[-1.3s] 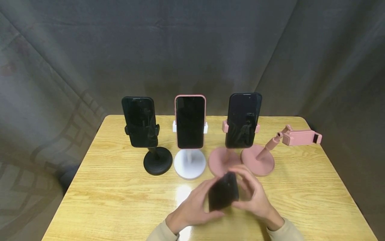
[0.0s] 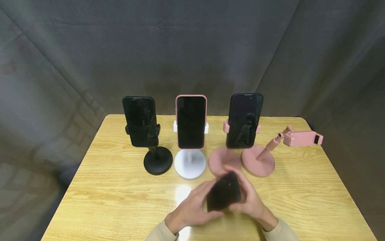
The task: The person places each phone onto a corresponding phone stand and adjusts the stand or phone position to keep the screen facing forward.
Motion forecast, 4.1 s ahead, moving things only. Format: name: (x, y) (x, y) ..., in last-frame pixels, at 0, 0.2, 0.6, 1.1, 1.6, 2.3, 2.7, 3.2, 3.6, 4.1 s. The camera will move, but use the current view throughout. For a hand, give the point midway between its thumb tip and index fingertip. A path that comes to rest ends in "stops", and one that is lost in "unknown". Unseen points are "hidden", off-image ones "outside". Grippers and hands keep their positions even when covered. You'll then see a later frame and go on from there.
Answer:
black phone in black case: (224, 192) (225, 192) (233, 193) (261, 196) (298, 189) (321, 162) (321, 151) (317, 144) (315, 141) (315, 140)
left hand: (225, 199) (227, 200) (233, 202) (249, 208) (273, 201) (294, 160) (299, 145) (300, 140) stops
right hand: (230, 187) (231, 188) (237, 188) (267, 186) (307, 175) (329, 144) (329, 131) (324, 122) (320, 119) (317, 117)

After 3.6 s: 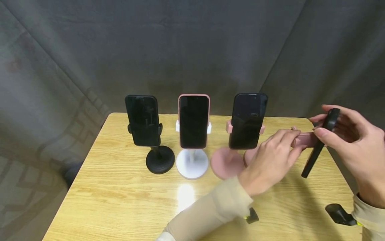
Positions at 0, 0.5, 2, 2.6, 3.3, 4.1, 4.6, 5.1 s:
black phone in black case: (321, 143) (320, 142) (320, 137) (317, 135) (315, 136) (313, 134) stops
left hand: (307, 140) (305, 140) (301, 143) (301, 143) (300, 141) (299, 138) (299, 139) (288, 163)
right hand: (326, 121) (324, 118) (331, 110) (324, 108) (323, 107) (320, 104) stops

